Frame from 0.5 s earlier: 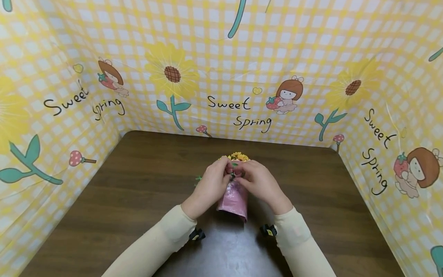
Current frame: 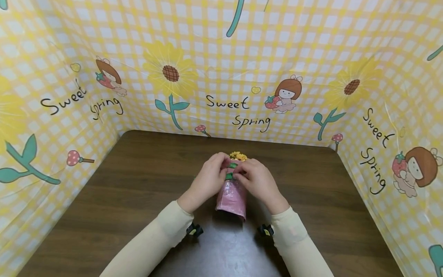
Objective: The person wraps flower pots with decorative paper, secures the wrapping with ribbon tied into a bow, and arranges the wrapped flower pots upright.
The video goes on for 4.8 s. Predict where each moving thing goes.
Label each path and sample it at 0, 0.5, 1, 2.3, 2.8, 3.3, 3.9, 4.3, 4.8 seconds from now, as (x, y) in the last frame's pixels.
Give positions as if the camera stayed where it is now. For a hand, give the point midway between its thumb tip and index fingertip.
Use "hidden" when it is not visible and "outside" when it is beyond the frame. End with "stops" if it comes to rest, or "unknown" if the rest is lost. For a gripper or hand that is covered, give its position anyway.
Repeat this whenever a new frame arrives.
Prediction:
green ribbon: (230, 175) (229, 174) (227, 174) (231, 178) (232, 182) (233, 185) (228, 189) (229, 185) (231, 185)
left hand: (220, 166) (218, 165) (216, 158) (225, 172) (228, 174) (228, 173) (229, 175) stops

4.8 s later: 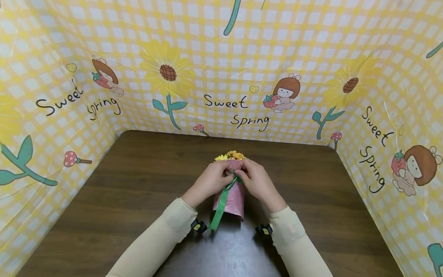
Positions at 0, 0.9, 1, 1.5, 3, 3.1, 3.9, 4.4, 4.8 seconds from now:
green ribbon: (230, 185) (229, 184) (229, 184) (233, 183) (233, 181) (233, 181) (233, 178) (235, 175) (235, 174)

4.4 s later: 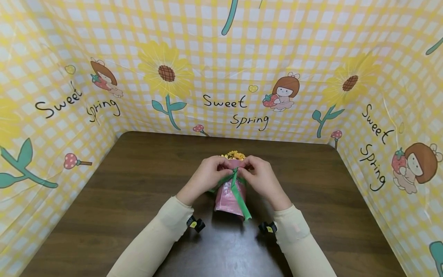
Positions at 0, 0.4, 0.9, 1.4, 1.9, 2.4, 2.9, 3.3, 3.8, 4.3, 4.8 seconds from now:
left hand: (225, 171) (224, 170) (223, 168) (221, 167) (217, 168) (215, 169) (213, 170) (211, 170) (210, 170) stops

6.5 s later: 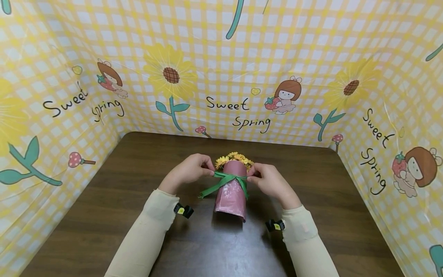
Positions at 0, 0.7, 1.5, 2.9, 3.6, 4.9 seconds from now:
left hand: (206, 173) (206, 173) (205, 172) (210, 166) (208, 166) (212, 183)
right hand: (241, 177) (241, 178) (241, 179) (242, 176) (244, 176) (236, 185)

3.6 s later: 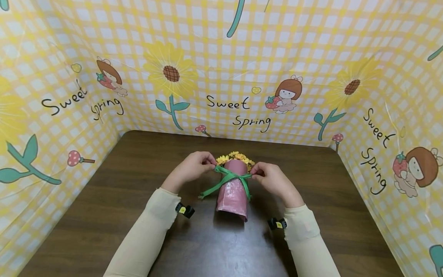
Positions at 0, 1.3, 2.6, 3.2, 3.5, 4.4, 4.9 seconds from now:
pot of yellow flowers wrapped in pink paper: (234, 186) (234, 186) (237, 160) (236, 160) (236, 161) (238, 169) (236, 173)
green ribbon: (232, 176) (231, 178) (231, 174) (230, 177) (230, 178) (232, 189) (230, 192)
left hand: (208, 165) (212, 182) (219, 160) (214, 160) (214, 160) (216, 169) (218, 171)
right hand: (245, 175) (237, 185) (238, 161) (236, 162) (235, 163) (234, 172) (231, 175)

